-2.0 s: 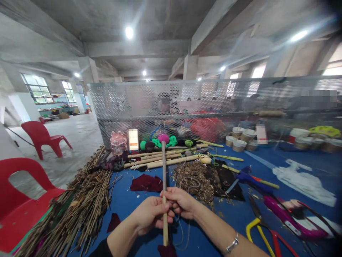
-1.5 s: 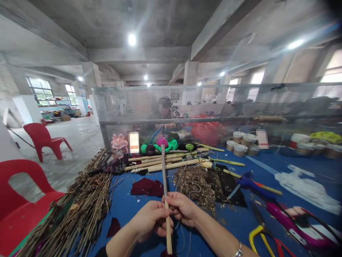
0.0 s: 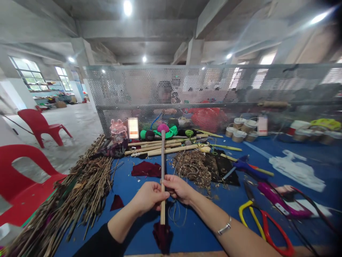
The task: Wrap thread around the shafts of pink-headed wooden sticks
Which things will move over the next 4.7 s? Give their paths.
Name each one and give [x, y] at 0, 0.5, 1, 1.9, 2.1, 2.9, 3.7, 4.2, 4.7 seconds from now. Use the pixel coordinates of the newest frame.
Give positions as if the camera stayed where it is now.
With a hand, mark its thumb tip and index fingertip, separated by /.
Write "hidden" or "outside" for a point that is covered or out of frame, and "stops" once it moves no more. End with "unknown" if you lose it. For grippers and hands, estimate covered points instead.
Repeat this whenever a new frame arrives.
thin grey thread: [177, 213] [180, 212] [186, 211] [185, 211] [185, 211] [185, 206] [182, 207] [181, 204] [179, 206]
left hand: [171, 192]/[166, 197] [171, 191]/[166, 195] [170, 192]/[172, 195] [172, 191]/[168, 197] [173, 194]/[173, 198] [169, 185]/[171, 190] [173, 191]/[171, 196] stops

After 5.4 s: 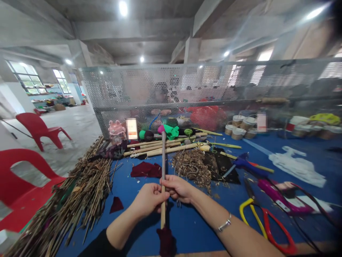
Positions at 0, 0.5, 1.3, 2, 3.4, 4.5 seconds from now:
thin grey thread: [178, 203] [178, 203] [175, 202] [175, 202] [176, 203] [175, 210]
left hand: [172, 193]/[166, 197] [170, 192]/[169, 196] [170, 191]/[169, 197] [171, 193]/[167, 201] [170, 192]/[165, 199] [168, 200]/[164, 203]

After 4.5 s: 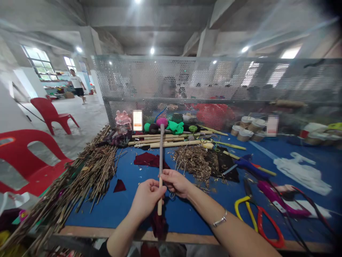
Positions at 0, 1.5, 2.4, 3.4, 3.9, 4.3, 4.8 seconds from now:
pink-headed wooden stick: [161, 167] [163, 173] [163, 170] [155, 166] [154, 165] [152, 165] [155, 167]
thin grey thread: [173, 196] [174, 201] [173, 198] [167, 186] [181, 222] [175, 221] [168, 220]
left hand: [168, 186]/[163, 189] [162, 186]/[161, 191] [164, 185]/[164, 189] [153, 180]/[152, 182] [150, 180]/[151, 180] [146, 179]/[149, 178] [151, 180]/[150, 183]
right hand: [160, 175]/[161, 177] [160, 180]/[159, 180] [161, 178]/[159, 180] [174, 194]/[176, 201] [207, 253]/outside unknown

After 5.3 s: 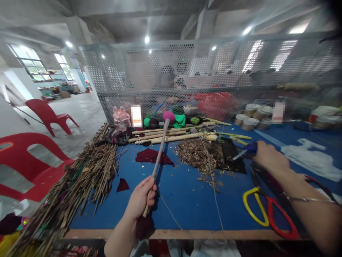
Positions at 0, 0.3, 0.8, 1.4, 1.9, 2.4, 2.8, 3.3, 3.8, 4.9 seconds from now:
blue hot glue gun: [252, 148] [275, 142] [208, 166] [176, 172] [176, 172] [177, 173] [177, 173] [196, 167] [236, 190] hidden
flat yellow-green bamboo strip: [256, 148] [251, 134] [211, 178] [211, 178] [211, 178] [211, 178] [211, 178] [211, 178] [230, 204] [226, 140]
right hand: [253, 151]/[257, 146] [262, 144]/[264, 148] [207, 172]/[208, 163] [182, 181]/[175, 174] [182, 182]/[176, 178] [182, 182]/[176, 176] [182, 182]/[175, 176] [189, 180]/[189, 175] [227, 194]/[234, 188] unknown

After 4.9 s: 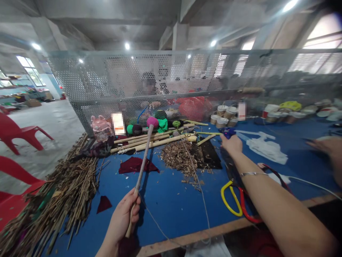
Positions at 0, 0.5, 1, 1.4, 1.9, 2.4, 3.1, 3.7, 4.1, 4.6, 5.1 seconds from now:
thin grey thread: [158, 226] [158, 229] [158, 229] [158, 228] [158, 227] [159, 226] [159, 228] [162, 225] [162, 226] [169, 219] [175, 221]
blue hot glue gun: hidden [177, 167] [160, 181] [160, 180] [191, 157] [209, 138] [209, 145] stops
left hand: [139, 191]/[138, 193] [139, 192]/[138, 191] [138, 192]/[140, 190] [138, 193]/[139, 189] [138, 192]/[139, 191] [139, 191]/[138, 190] [141, 191]/[142, 186] [141, 190]/[142, 188] [140, 190]/[142, 187] [142, 190]/[143, 186] [140, 192]/[143, 196]

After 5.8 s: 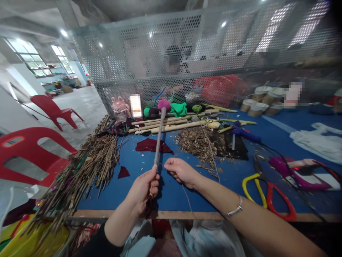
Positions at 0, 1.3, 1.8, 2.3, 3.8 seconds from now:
right hand: [164, 165]/[168, 168] [161, 162]/[164, 165] [162, 168]/[165, 169] [162, 157]/[165, 159] [163, 164]/[167, 166]

